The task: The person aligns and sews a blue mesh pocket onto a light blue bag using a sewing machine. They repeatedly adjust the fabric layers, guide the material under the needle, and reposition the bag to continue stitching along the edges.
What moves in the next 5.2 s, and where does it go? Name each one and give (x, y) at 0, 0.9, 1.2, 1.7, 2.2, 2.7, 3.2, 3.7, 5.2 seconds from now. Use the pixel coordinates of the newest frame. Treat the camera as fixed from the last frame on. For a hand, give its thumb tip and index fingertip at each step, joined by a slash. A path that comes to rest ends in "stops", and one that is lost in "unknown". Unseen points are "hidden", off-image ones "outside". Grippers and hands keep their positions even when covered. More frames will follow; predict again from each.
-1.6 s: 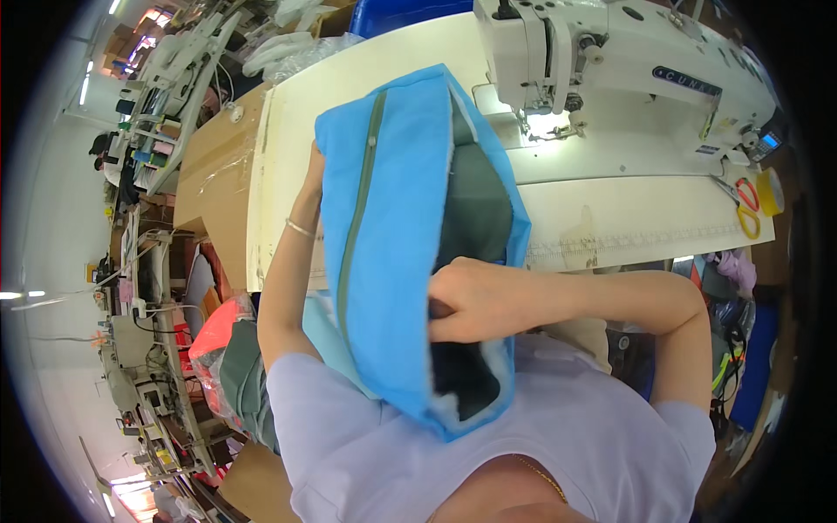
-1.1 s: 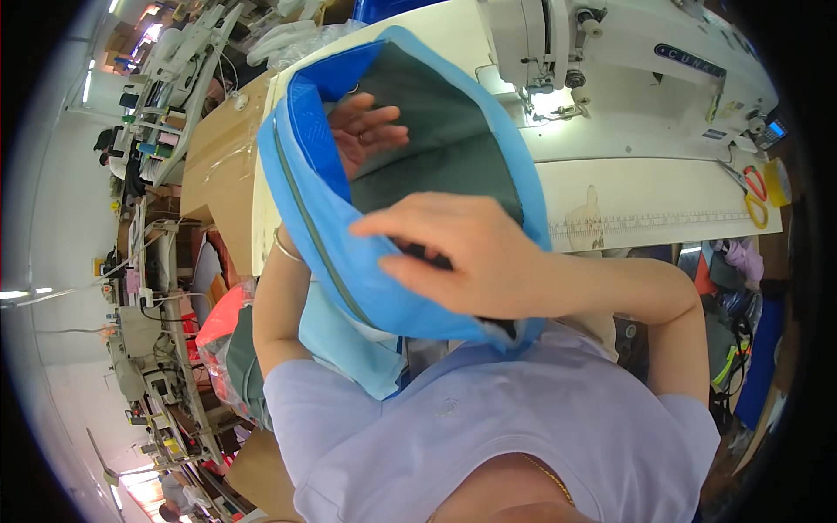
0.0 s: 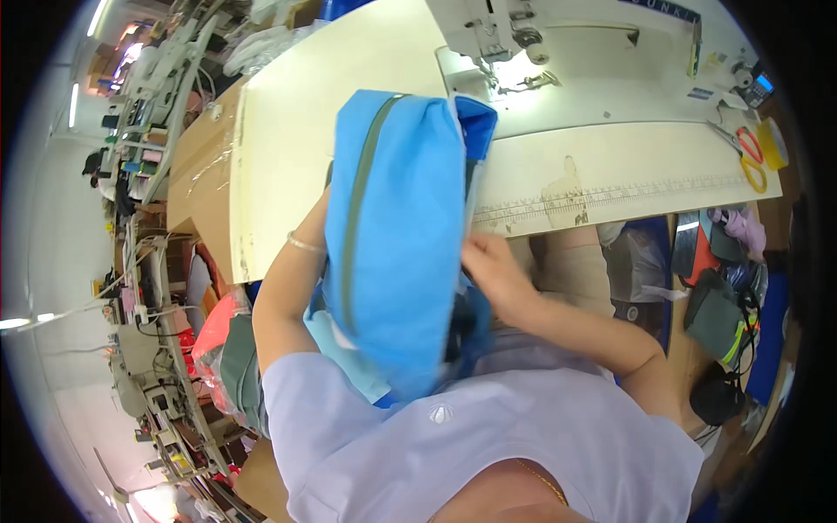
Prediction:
light blue bag with green lining and mesh pocket: (405, 235) (430, 191) (440, 189) (407, 203) (367, 245) (403, 229) (419, 228) (407, 186) (419, 207)
left hand: (408, 121)/(398, 95) (428, 90)/(422, 74) (458, 62)/(450, 47) (304, 125)/(334, 121) (256, 105)/(248, 81) (464, 127)/(465, 95) (489, 147)/(471, 134) (493, 177)/(476, 174) (478, 147)/(497, 138)
right hand: (443, 240)/(436, 259) (472, 291)/(458, 279) (488, 292)/(484, 289) (483, 290)/(479, 291) (463, 296)/(448, 289) (455, 308)/(447, 315) (461, 339)/(474, 338) (478, 343)/(494, 331) (512, 236)/(507, 205)

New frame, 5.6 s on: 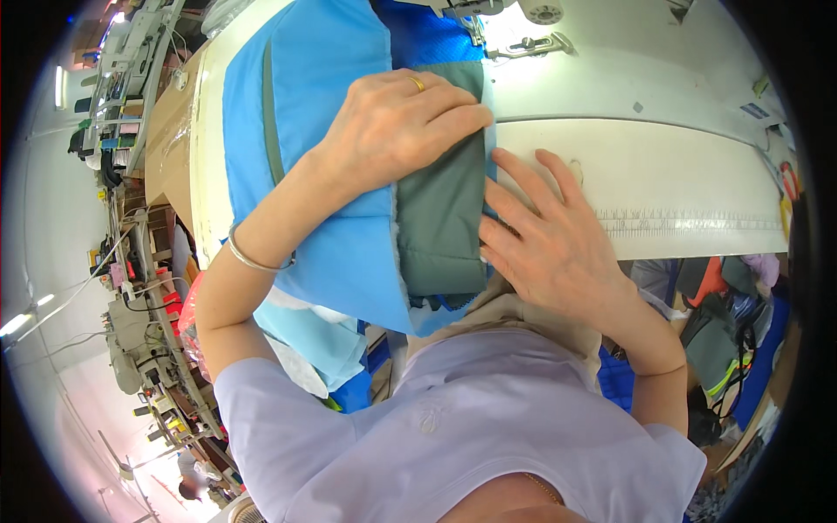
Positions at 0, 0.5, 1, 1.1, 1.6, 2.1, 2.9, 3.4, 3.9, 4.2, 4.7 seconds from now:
light blue bag with green lining and mesh pocket: (366, 203) (349, 163) (346, 147) (349, 145) (376, 212) (391, 248) (383, 275) (378, 243) (386, 254) (381, 213) (377, 185)
left hand: (455, 125)/(475, 116) (476, 134)/(495, 102) (486, 129)/(488, 76) (489, 128)/(491, 76) (492, 118)/(494, 69) (474, 97)/(486, 57) (338, 198)/(350, 164) (437, 360)/(433, 349) (332, 268)/(343, 217) (443, 57)/(449, 47) (427, 53)/(432, 41)
right hand: (488, 248)/(490, 223) (488, 243)/(495, 221) (497, 235)/(501, 216) (499, 236)/(502, 215) (509, 313)/(507, 284) (457, 298)/(441, 301) (452, 330)/(448, 310) (463, 313)/(460, 302) (455, 322)/(454, 319) (445, 332)/(452, 328) (445, 319)/(451, 324)

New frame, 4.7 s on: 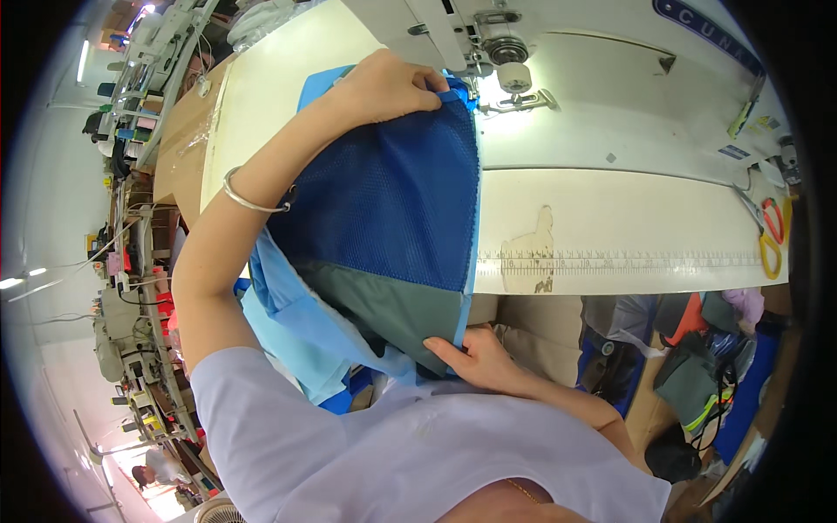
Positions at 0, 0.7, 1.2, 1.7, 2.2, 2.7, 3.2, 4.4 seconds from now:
light blue bag with green lining and mesh pocket: (373, 216) (382, 224) (372, 218) (376, 219) (379, 227) (386, 239) (378, 220) (382, 204)
left hand: (429, 100)/(435, 89) (441, 124)/(452, 107) (421, 141)/(445, 126) (447, 145)/(457, 117) (449, 150)/(462, 133) (455, 162)/(459, 144) (434, 161)/(436, 147) (454, 117)/(451, 106)
right hand: (425, 343)/(430, 349) (440, 347)/(452, 355) (504, 149)/(491, 133) (478, 153)/(469, 145) (483, 147)/(482, 129) (477, 157)/(481, 150) (497, 209)/(481, 188) (497, 217)/(497, 205)

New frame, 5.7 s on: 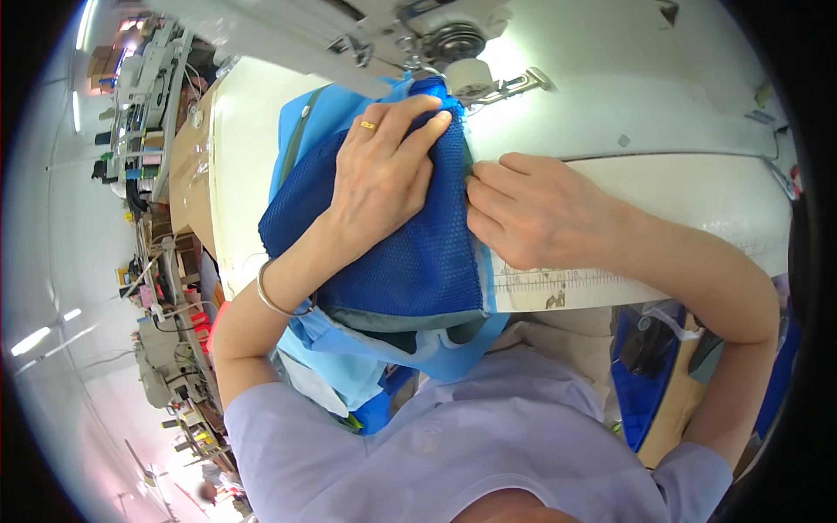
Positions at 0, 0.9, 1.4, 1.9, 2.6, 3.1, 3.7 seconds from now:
light blue bag with green lining and mesh pocket: (390, 248) (384, 231) (381, 234) (386, 227) (390, 221) (388, 226) (387, 217)
left hand: (415, 147)/(445, 116) (434, 133)/(456, 102) (435, 144)/(466, 116) (438, 132)/(469, 105) (433, 127)/(469, 110) (432, 129)/(471, 114) (444, 244)/(464, 190)
right hand: (491, 221)/(497, 214) (520, 197)/(507, 183) (523, 196)/(511, 183) (528, 185)/(516, 172) (545, 30)/(549, 15) (537, 46)/(539, 38) (498, 308)/(504, 279)

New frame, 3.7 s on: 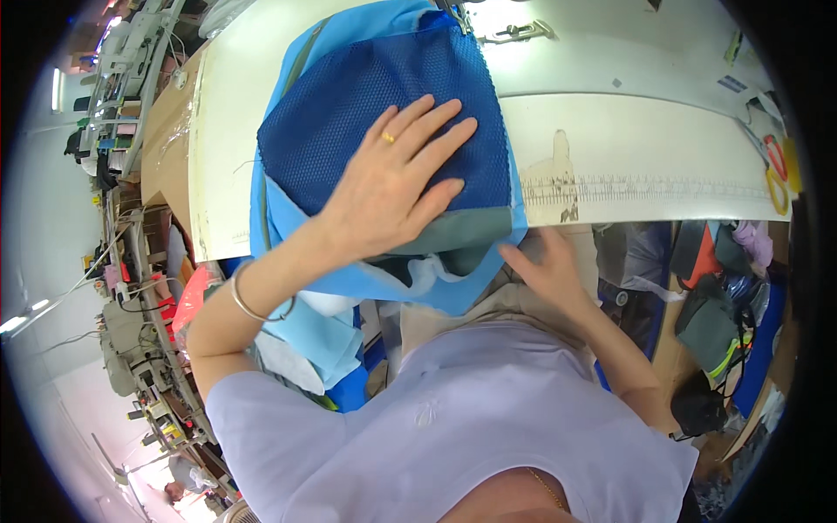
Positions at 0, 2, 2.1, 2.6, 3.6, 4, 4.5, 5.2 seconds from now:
light blue bag with green lining and mesh pocket: (386, 150) (373, 163) (375, 168) (395, 160) (387, 164) (383, 149) (383, 146) (377, 134)
left hand: (448, 171)/(471, 117) (425, 231)/(448, 201) (426, 230)/(448, 201) (429, 224)/(434, 206) (436, 102)/(468, 94) (454, 108)/(479, 97) (453, 101)/(470, 92) (446, 98)/(460, 86)
right hand: (493, 254)/(497, 226) (440, 294)/(446, 311) (446, 295)/(450, 313) (527, 186)/(522, 162) (491, 199)/(486, 161) (490, 202)/(486, 173) (517, 123)/(492, 100) (496, 113)/(491, 99)

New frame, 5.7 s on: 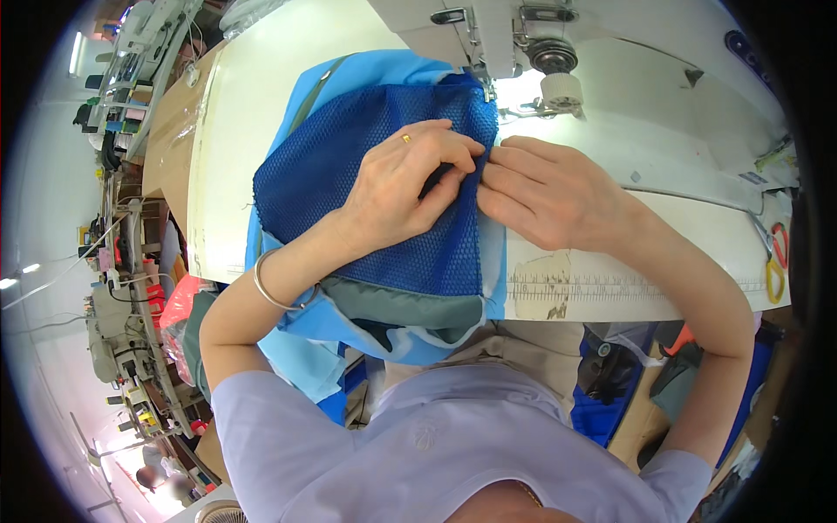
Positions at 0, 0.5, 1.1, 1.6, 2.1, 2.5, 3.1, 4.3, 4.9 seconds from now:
light blue bag with green lining and mesh pocket: (377, 207) (376, 203) (377, 204) (380, 209) (383, 231) (384, 227) (371, 242) (386, 244) (376, 251)
left hand: (453, 167)/(465, 158) (438, 170)/(477, 152) (440, 186)/(482, 165) (445, 151)/(487, 132) (430, 157)/(463, 140) (336, 244)/(355, 219) (295, 166)/(275, 148) (453, 157)/(476, 172) (439, 199)/(479, 211)
right hand: (499, 200)/(494, 192) (514, 206)/(508, 193) (524, 221)/(515, 197) (526, 187)/(517, 163) (513, 314)/(506, 299) (468, 330)/(479, 309) (424, 349)/(410, 362) (414, 404)/(429, 387) (421, 381)/(431, 373)

